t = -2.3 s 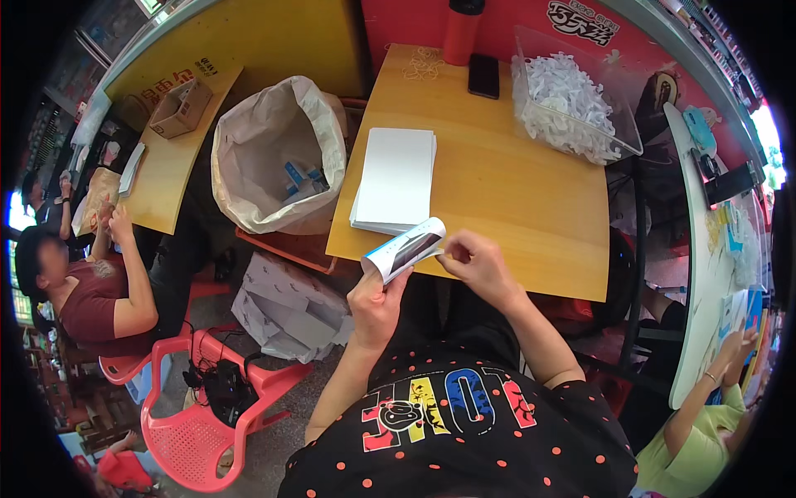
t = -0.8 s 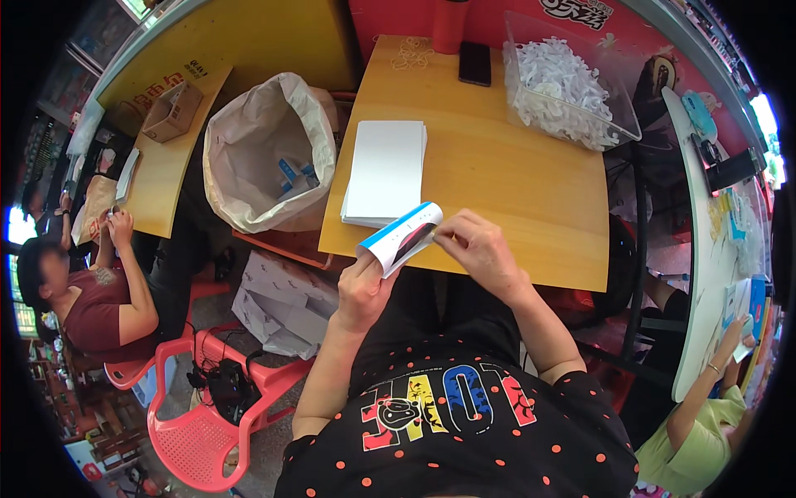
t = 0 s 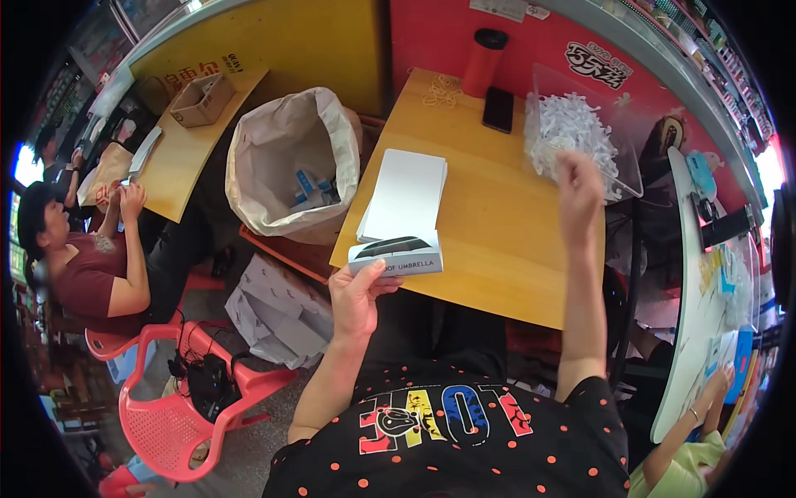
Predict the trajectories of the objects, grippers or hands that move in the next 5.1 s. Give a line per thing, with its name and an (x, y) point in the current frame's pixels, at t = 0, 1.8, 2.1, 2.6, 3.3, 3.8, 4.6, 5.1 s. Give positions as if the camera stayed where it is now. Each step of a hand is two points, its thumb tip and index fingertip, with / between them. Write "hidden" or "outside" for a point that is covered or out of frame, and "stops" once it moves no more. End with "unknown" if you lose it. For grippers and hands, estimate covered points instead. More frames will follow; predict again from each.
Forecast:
printed paper umbrella sleeve: (396, 254) (411, 273) (282, 176) (316, 188) stops
printed paper umbrella sleeve: (405, 193) (405, 193) (405, 193) (407, 195) (401, 290) (406, 285) stops
left hand: (378, 261)/(386, 259) (364, 273)/(374, 276) (285, 209)/(282, 201) (341, 269)/(350, 268) (388, 307)/(401, 304) (377, 307)/(385, 298) (393, 303)/(393, 293) (394, 298)/(395, 293)
right hand: (560, 163)/(562, 155) (462, 258)/(446, 270) (426, 240)/(430, 218) (433, 243)/(428, 235) (446, 281)/(441, 281) stops

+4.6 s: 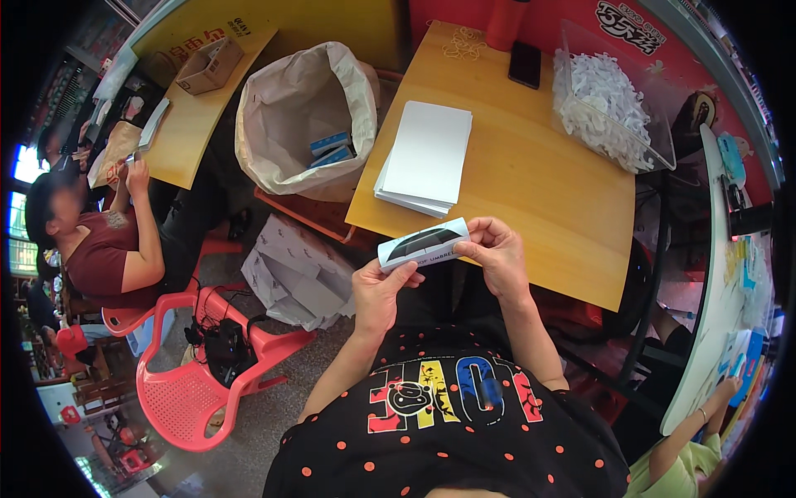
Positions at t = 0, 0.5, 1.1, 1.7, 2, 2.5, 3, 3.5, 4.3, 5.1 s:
printed paper umbrella sleeve: (424, 245) (425, 246) (425, 245) (422, 242) (428, 244) (430, 242) (422, 238) (423, 225) (417, 230) (420, 235)
left hand: (411, 265)/(411, 254) (411, 260)/(413, 253) (410, 257)/(417, 250) (403, 251)/(413, 247) (409, 253)/(419, 248) (416, 258)/(423, 248) (414, 258)/(419, 244) (419, 246)/(422, 232) (410, 253)/(411, 238) (412, 259)/(411, 245)
right hand: (460, 242)/(466, 240) (462, 245)/(463, 241) (461, 241)/(464, 238) (457, 243)/(455, 241) (455, 246)/(451, 245) (458, 243)/(454, 240) (469, 253)/(470, 245) (467, 238)/(469, 234) (473, 224)/(474, 223) (466, 241)/(467, 246)

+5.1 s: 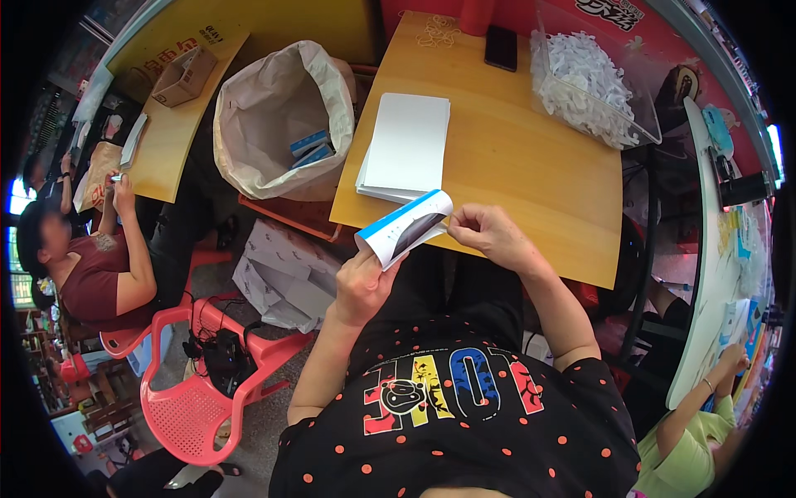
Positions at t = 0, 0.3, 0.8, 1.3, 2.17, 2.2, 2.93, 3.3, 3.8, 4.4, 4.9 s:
printed paper umbrella sleeve: (404, 228) (397, 222) (407, 218) (399, 217) (406, 211) (405, 212) (415, 214) (410, 221) (310, 143) hidden hidden
printed paper umbrella sleeve: (408, 142) (408, 142) (408, 142) (408, 142) (408, 142) (408, 142) (408, 142) (408, 142) (408, 142) (407, 134) (400, 236)
left hand: (399, 253)/(397, 239) (395, 246)/(390, 233) (401, 249)/(400, 236) (373, 232)/(383, 224) (387, 224)/(397, 216) (387, 224)/(396, 215) (384, 219)/(402, 215) (374, 222)/(377, 229) (275, 185)/(288, 171) (337, 219)/(355, 219) (370, 238)/(379, 220)
right hand: (452, 230)/(454, 235) (461, 223)/(463, 220) (413, 330)/(412, 327) (624, 78)/(627, 74) (454, 203)/(455, 201) (455, 204)/(454, 200) (449, 208)/(436, 209) (445, 222)/(438, 230) (440, 190)/(436, 182) (441, 188)/(434, 171) (456, 241)/(452, 238)

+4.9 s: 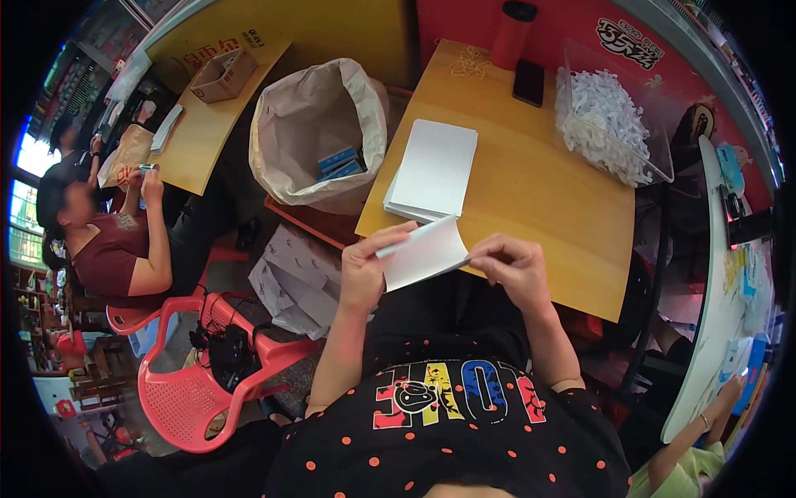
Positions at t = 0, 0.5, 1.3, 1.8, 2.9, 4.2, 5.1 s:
printed paper umbrella sleeve: (423, 253) (441, 240) (429, 253) (428, 249) (426, 251) (421, 235) (417, 236)
left hand: (396, 251)/(406, 235) (396, 256)/(404, 241) (408, 277)/(418, 264) (410, 266)/(415, 257) (406, 264)/(418, 255) (418, 253)/(419, 241) (412, 258)/(413, 246)
right hand: (475, 262)/(472, 259) (477, 233)/(477, 230) (468, 247)/(470, 246) (464, 241)/(465, 239) stops

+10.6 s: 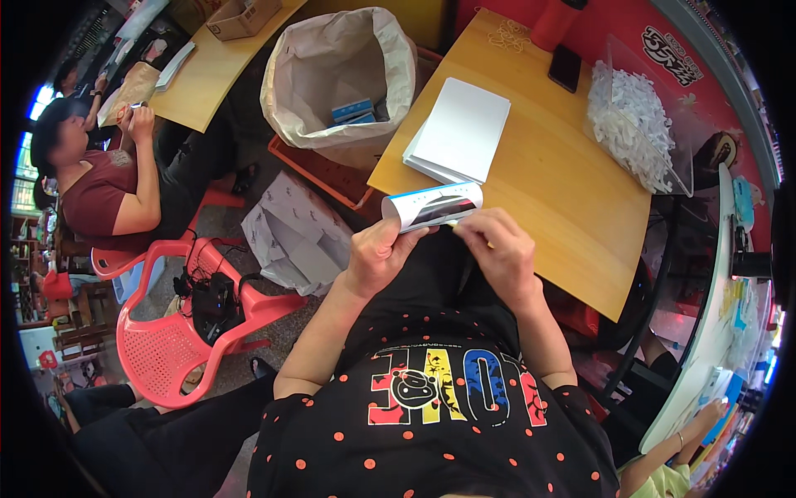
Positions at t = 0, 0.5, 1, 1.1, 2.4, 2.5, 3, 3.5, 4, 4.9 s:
printed paper umbrella sleeve: (433, 207) (419, 200) (432, 180) (434, 180) (459, 192) (460, 194) (423, 216) (345, 72) hidden hidden
white paper sleeve sheet: (463, 128) (463, 128) (463, 128) (463, 128) (463, 128) (463, 128) (463, 128) (463, 128) (457, 124) (466, 221)
left hand: (425, 227)/(418, 219) (399, 209)/(407, 199) (400, 180)/(413, 175) (403, 182)/(416, 177) (444, 197)/(444, 193) (429, 193)/(439, 196) (381, 214)/(384, 214) (341, 161)/(343, 152) (388, 192)/(409, 199) (423, 193)/(431, 177)
right hand: (460, 233)/(464, 224) (670, 128)/(671, 120) (494, 198)/(502, 191) (486, 197)/(496, 190) (485, 195)/(479, 192) (488, 195)/(481, 198) (473, 205)/(465, 213) (471, 175)/(477, 156) (485, 170)/(482, 165) (527, 220)/(530, 208)

